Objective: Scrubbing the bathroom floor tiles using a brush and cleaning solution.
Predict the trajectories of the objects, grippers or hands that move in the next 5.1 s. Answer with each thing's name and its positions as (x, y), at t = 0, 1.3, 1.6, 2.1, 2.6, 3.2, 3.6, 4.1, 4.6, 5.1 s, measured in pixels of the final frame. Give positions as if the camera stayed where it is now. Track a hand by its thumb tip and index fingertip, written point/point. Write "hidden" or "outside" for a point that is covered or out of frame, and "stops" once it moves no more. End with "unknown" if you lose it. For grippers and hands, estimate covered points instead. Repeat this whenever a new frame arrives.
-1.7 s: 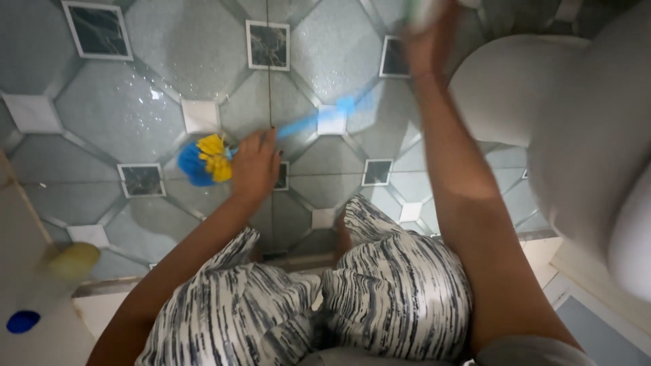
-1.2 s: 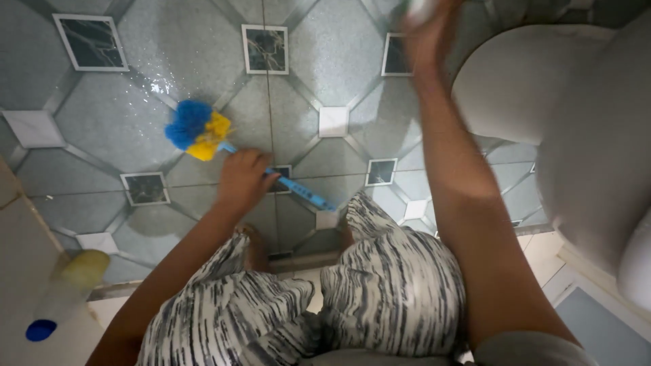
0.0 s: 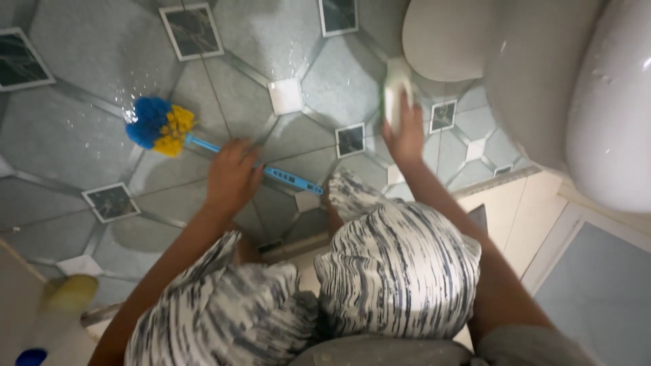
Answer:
blue and yellow long-handled brush: (224, 153) (206, 161) (219, 153) (225, 148) (224, 150) (220, 147) (218, 153) (224, 153) (222, 156) (220, 148)
white scrub brush with green bristles: (397, 94) (341, 47) (346, 54) (349, 53) (344, 54) (358, 18) (315, 87) (381, 117) (369, 109) (315, 89)
left hand: (260, 171)/(257, 150) (256, 167)/(252, 148) (248, 165)/(244, 146) (245, 155)/(242, 139) (243, 158)/(239, 141) (248, 164)/(246, 146) (254, 168)/(253, 151) (258, 175)/(258, 158) stops
right hand: (387, 120)/(406, 85) (335, 83)/(341, 46) (336, 85)/(339, 61) (336, 88)/(343, 64) (335, 81)/(347, 60) (344, 47)/(355, 12) (317, 111)/(325, 84) (365, 138)/(386, 120) (355, 130)/(375, 114) (316, 117)/(332, 92)

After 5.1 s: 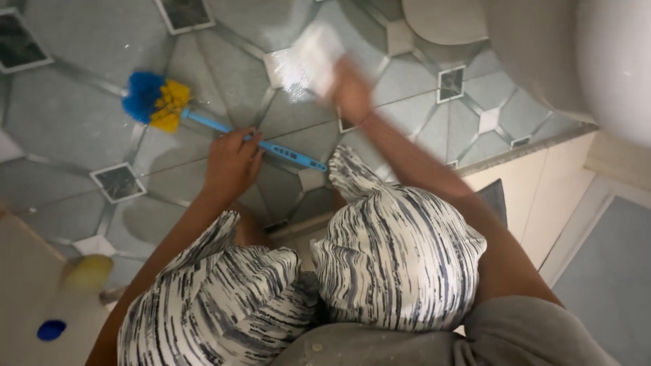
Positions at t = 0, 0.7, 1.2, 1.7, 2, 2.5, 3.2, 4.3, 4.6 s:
blue and yellow long-handled brush: (222, 128) (223, 126) (215, 131) (203, 54) outside outside outside outside (223, 126)
white scrub brush with green bristles: (319, 59) outside (252, 66) (252, 66) (252, 66) (252, 66) (252, 66) (225, 149) (178, 179)
left hand: (261, 155)/(261, 136) (263, 158)/(263, 140) (262, 154)/(258, 135) (257, 139)/(240, 114) (263, 138)/(248, 110) (268, 136)/(260, 105) (278, 122)/(274, 86) (231, 159)/(229, 149) (190, 193)/(180, 187)
right hand: (322, 89)/(338, 60) (349, 18)/outside (281, 124)/(271, 106) (308, 91)/(290, 74) (377, 34)/outside (391, 20)/(390, 2) (337, 34)/(318, 9) (332, 49)/(318, 22) (310, 113)/(289, 98)

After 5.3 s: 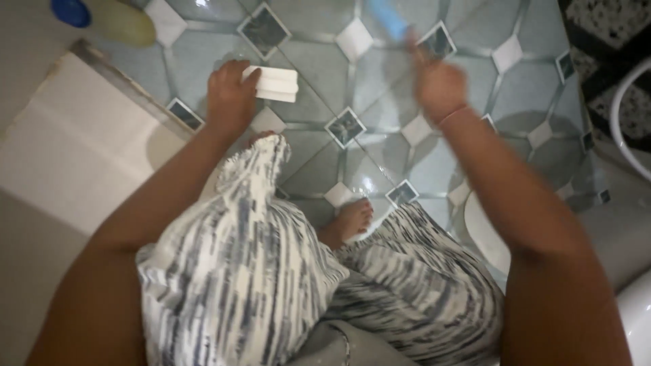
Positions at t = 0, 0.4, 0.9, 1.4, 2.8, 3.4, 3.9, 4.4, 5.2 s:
blue and yellow long-handled brush: (387, 14) outside outside stops
white scrub brush with green bristles: (267, 82) (266, 84) (254, 19) (195, 27) outside (334, 7) (321, 3) outside outside
blue-capped bottle of yellow liquid: (110, 19) (110, 19) (113, 46) (92, 12) (172, 45) (181, 46) (152, 42) (120, 39) (113, 47)
left hand: (252, 89)/(257, 71) (165, 90)/(106, 63) (141, 60)/(79, 49) (126, 47)/(70, 21) (188, 66)/(161, 29) (198, 64)/(179, 39) (169, 75)/(150, 36) (146, 75)/(111, 52) (144, 84)/(98, 68)
right hand: (427, 73)/(416, 31) (441, 52)/(476, 10) (262, 56)/(237, 38) (229, 36)/(225, 27) outside (323, 40)/outside (309, 38)/outside unknown

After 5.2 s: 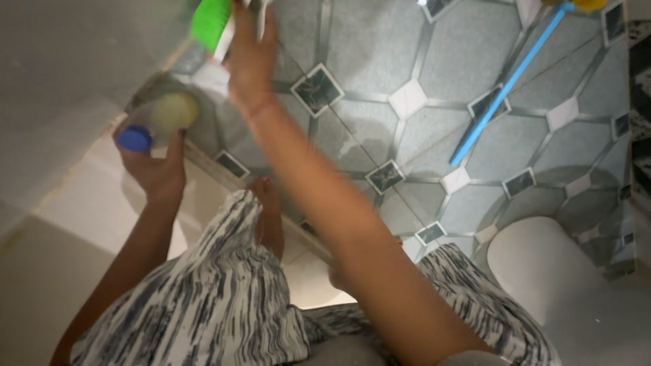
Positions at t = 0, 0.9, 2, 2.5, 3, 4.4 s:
blue and yellow long-handled brush: (529, 55) (529, 55) (529, 55) (529, 55) (529, 55) (537, 67)
white scrub brush with green bristles: (226, 24) (254, 108) (262, 112) (334, 111) (392, 72) (346, 128)
left hand: (182, 136)/(138, 124) (257, 144)/(215, 108) (270, 136)/(232, 91) (293, 150)/(267, 102) (301, 149)/(282, 102) (311, 157)/(302, 113)
right hand: (231, 21)/(245, 10) (275, 108)/(268, 85) (280, 122)/(266, 96) (353, 123)/(355, 103) (375, 96)/(401, 73) (501, 110)/(527, 89)

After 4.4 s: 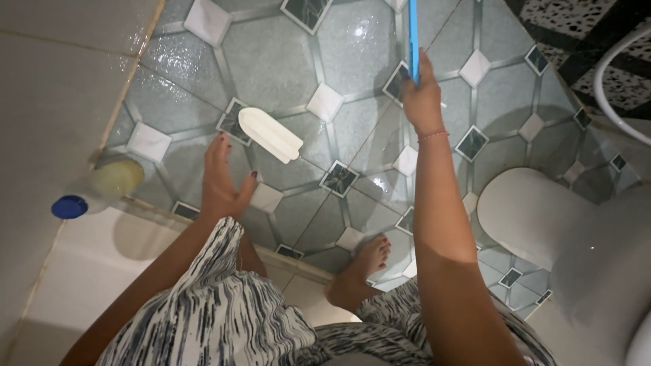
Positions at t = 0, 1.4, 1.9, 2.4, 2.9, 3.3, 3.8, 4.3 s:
blue and yellow long-handled brush: (414, 30) hidden (301, 27) (380, 47) (408, 53) (395, 50) (410, 45) hidden
left hand: (251, 174)/(223, 136) (247, 169)/(219, 131) (261, 167)/(241, 130) (267, 167)/(254, 132) (267, 169)/(255, 134) (263, 168)/(250, 134) (268, 166)/(255, 130) (266, 171)/(254, 135)
right hand: (411, 78)/(422, 53) (322, 23)/(321, 21) (299, 72)/(310, 36) (364, 104)/(382, 79) (376, 99)/(396, 78) (371, 91)/(391, 68) (384, 92)/(398, 74) (344, 18)/(344, 23)

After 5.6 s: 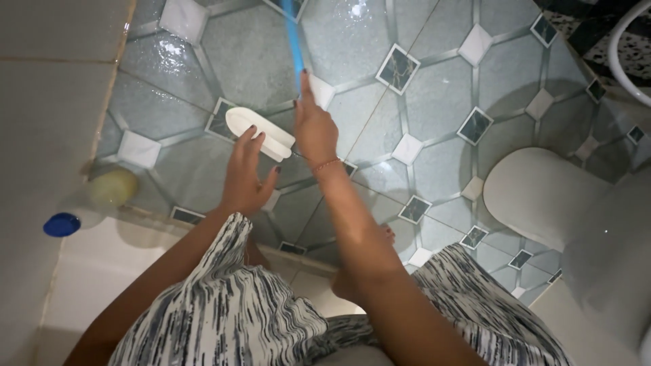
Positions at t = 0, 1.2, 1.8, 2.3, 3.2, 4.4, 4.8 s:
blue and yellow long-handled brush: (292, 30) (363, 32) (355, 28) (339, 39) (258, 28) (232, 24) hidden
left hand: (272, 167)/(258, 131) (266, 166)/(252, 131) (265, 168)/(251, 133) (272, 166)/(259, 130) (267, 169)/(252, 134) (254, 161)/(234, 129) (249, 162)/(228, 129)
right hand: (307, 98)/(321, 67) (350, 77)/(369, 48) (350, 58)/(367, 29) (336, 94)/(353, 67) (269, 85)/(274, 50) (243, 29)/(258, 7) unknown

